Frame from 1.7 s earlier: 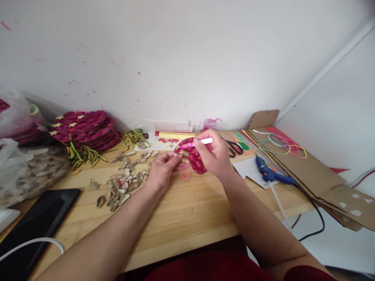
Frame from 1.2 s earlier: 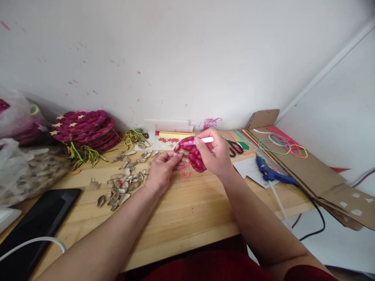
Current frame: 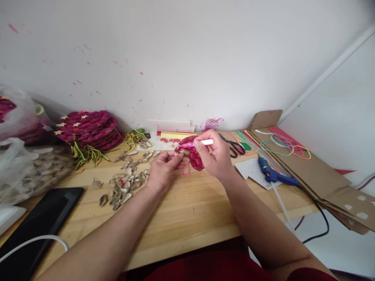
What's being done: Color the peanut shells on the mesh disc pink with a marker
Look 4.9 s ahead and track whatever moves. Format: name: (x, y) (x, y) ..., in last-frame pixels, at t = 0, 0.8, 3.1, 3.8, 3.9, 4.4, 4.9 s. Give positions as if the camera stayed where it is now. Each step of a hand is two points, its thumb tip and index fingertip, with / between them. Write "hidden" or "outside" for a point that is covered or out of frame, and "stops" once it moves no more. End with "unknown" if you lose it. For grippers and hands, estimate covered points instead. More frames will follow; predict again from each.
magenta mesh disc with peanut shells: (191, 152) (191, 151) (186, 146) (185, 146) (185, 145) (186, 146) (189, 141)
pink and white marker: (198, 144) (199, 143) (224, 121) (217, 119) (219, 117) (222, 116) (195, 151)
left hand: (187, 154)/(179, 156) (186, 152)/(178, 156) (179, 149)/(173, 153) stops
right hand: (197, 141)/(198, 143) (197, 141)/(198, 143) (225, 116)/(226, 120) (212, 120)/(215, 122) (214, 118)/(216, 121) (220, 112)/(222, 115) (196, 153)/(194, 150)

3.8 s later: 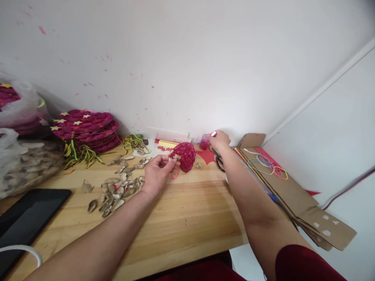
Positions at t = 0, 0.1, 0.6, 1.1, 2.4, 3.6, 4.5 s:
pink and white marker: (212, 135) (215, 133) (218, 133) (197, 163) (204, 163) (208, 160) (208, 158)
left hand: (178, 158)/(170, 162) (178, 158)/(170, 162) (181, 159)/(173, 162) (181, 159)/(178, 163) (177, 161)/(180, 158) (178, 160)/(179, 161) (181, 160)/(179, 162)
right hand: (207, 135)/(210, 137) (210, 133)/(211, 136) (216, 130)/(218, 133) (197, 165)/(196, 162) (202, 163)/(204, 162) (207, 159)/(209, 158) (207, 158)/(209, 157)

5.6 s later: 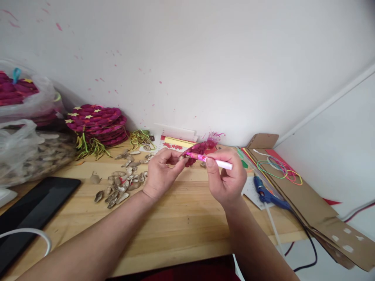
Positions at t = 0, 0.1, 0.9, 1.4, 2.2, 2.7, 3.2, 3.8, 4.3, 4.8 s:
pink and white marker: (209, 160) (206, 161) (211, 156) (211, 154) (206, 154) (202, 155) (202, 157) (201, 157) (202, 157) (207, 155)
right hand: (208, 160)/(209, 157) (206, 161)/(207, 159) (212, 155)/(213, 154) (210, 154)/(211, 153) (206, 153)/(207, 154) (203, 155)/(203, 156) (202, 155)/(202, 156) (201, 155)/(201, 158) (203, 155)/(203, 157) (207, 151)/(208, 154)

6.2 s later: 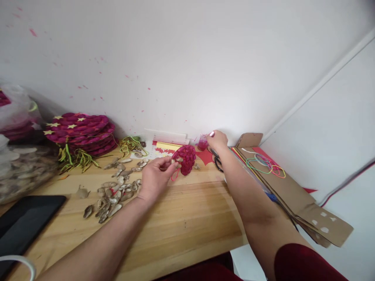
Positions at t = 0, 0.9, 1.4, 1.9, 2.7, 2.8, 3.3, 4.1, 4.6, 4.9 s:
pink and white marker: (212, 134) (197, 158) (201, 156) (198, 159) (194, 161) stops
right hand: (206, 135)/(208, 138) (196, 154)/(198, 158) (201, 152)/(202, 156) (199, 156)/(199, 157) (193, 160)/(193, 160) (193, 160)/(192, 161) (190, 162)/(189, 164) (194, 159)/(194, 160) stops

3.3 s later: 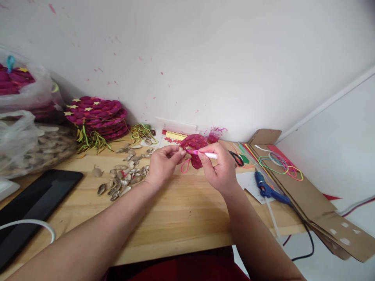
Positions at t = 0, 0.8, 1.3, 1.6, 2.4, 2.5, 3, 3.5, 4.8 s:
right hand: (200, 153)/(200, 155) (205, 150)/(204, 151) (205, 150)/(204, 150) (202, 151)/(202, 152) (202, 152)/(202, 152) (202, 151)/(202, 152) (204, 150)/(204, 151) (205, 149)/(205, 150) (206, 147)/(206, 149)

